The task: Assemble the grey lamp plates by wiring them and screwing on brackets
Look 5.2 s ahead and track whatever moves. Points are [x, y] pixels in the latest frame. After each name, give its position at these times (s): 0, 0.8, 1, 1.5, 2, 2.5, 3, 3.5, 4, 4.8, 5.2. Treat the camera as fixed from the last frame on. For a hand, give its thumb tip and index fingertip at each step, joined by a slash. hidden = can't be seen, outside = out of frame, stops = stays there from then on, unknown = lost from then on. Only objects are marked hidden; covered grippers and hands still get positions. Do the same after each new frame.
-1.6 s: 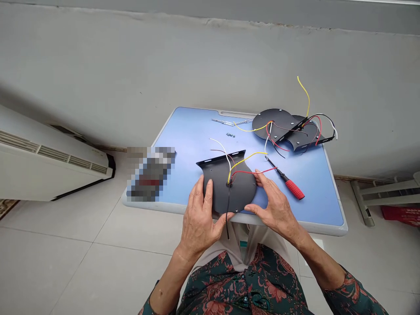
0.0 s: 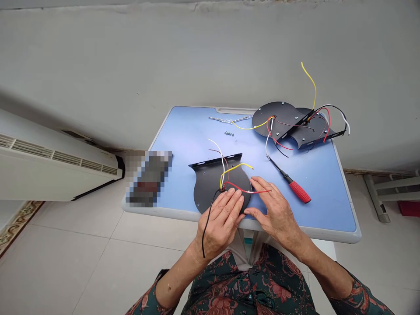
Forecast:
left hand: [242, 214]/[246, 198] [236, 215]/[242, 197] [233, 213]/[239, 194] [236, 209]/[240, 191] [236, 208]/[237, 188] [236, 208]/[240, 190] [238, 208]/[242, 192] [237, 209]/[242, 193] [236, 209]/[242, 192] [234, 214]/[246, 196] [234, 214]/[246, 196]
right hand: [245, 206]/[248, 178] [251, 202]/[249, 166] [252, 202]/[249, 167] [250, 204]/[246, 169] [249, 205]/[244, 173] [248, 205]/[243, 174] [248, 204]/[242, 174] [248, 203]/[243, 172] [248, 203]/[242, 173] [249, 199]/[239, 179] [249, 200]/[238, 179]

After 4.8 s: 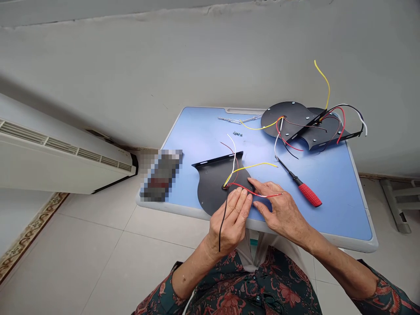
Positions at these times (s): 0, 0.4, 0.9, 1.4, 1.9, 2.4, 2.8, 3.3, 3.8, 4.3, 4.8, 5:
small silver screw: hidden hidden hidden hidden hidden [246, 132] [248, 187] [247, 189] [244, 191] [242, 189] [245, 188] [245, 189]
right hand: [257, 200]/[247, 180] [256, 201]/[246, 180] [256, 200]/[247, 180] [269, 192]/[258, 172] [244, 135]/[243, 129] [253, 135]/[252, 137] [258, 184]/[255, 189] [255, 186]/[252, 188] [251, 186]/[253, 193] [254, 188]/[247, 190] [250, 188]/[251, 187] [251, 188]/[253, 189]

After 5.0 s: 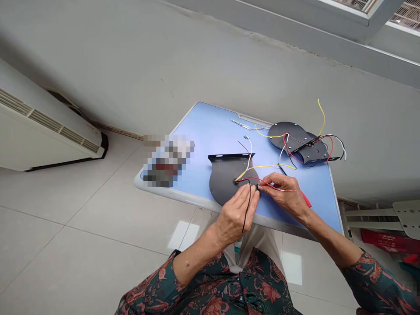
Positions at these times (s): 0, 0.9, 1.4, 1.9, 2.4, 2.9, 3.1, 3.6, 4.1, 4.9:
red-handled screwdriver: [299, 192] [299, 192] [299, 192] [299, 192] [299, 192] [299, 192] [299, 192] [299, 192] [325, 207] [300, 194]
right hand: [259, 185]/[260, 187] [259, 186]/[265, 189] [265, 184]/[256, 186] [264, 182]/[259, 189] [263, 182]/[262, 191] [266, 183]/[257, 185] [265, 183]/[260, 190] [271, 186]/[273, 181] [333, 210]/[329, 201] [305, 183]/[306, 179]

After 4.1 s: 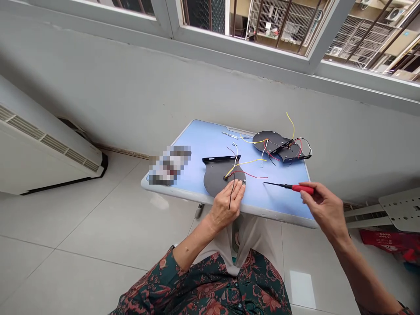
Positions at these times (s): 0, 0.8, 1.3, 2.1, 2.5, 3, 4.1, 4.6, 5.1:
red-handled screwdriver: [291, 187] [262, 171] [257, 168] [247, 166] [246, 161] [245, 166] [251, 162] [267, 156] [285, 175]
small silver screw: [244, 181] [244, 181] [244, 181] [244, 182] [244, 182] [244, 183] [244, 182] [242, 167] [242, 167]
right hand: [300, 191]/[298, 185] [270, 167]/[272, 165] [262, 163]/[265, 163] [238, 157]/[259, 158] [255, 156]/[253, 158] [241, 151]/[256, 157] [250, 158]/[252, 157] [273, 147]/[278, 159] [289, 178]/[289, 180]

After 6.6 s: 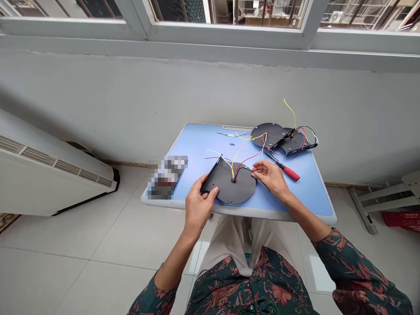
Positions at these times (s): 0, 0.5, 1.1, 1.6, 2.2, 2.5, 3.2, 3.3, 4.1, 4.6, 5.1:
left hand: [216, 186]/[209, 175] [239, 207]/[249, 191] [236, 203]/[251, 191] [238, 203]/[251, 190] [246, 201]/[251, 189] [243, 200]/[250, 190] stops
right hand: [250, 173]/[253, 167] [253, 178]/[250, 170] [253, 177]/[249, 172] [249, 178]/[247, 174] [248, 178]/[250, 178] [247, 178]/[249, 175] [247, 179]/[249, 176] [247, 179]/[249, 176] [251, 171]/[251, 172] [234, 144]/[234, 143] [242, 145]/[241, 148]

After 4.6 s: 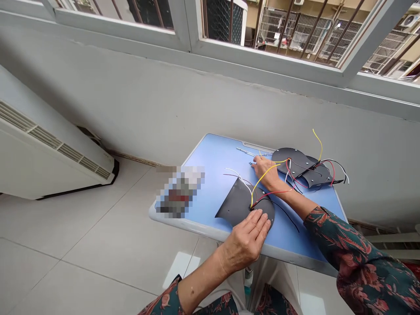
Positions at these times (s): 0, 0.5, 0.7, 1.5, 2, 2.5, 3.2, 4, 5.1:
small silver screw: hidden [262, 169] [272, 199] [273, 220] [273, 221] [272, 220] [271, 219] [269, 216] [271, 220]
right hand: [254, 165]/[253, 163] [264, 168]/[261, 171] [272, 195]/[271, 200] [271, 218]/[273, 220] [272, 217]/[273, 220] [274, 217]/[271, 221] [277, 218]/[271, 221] [277, 216]/[275, 223] [290, 212]/[295, 213]

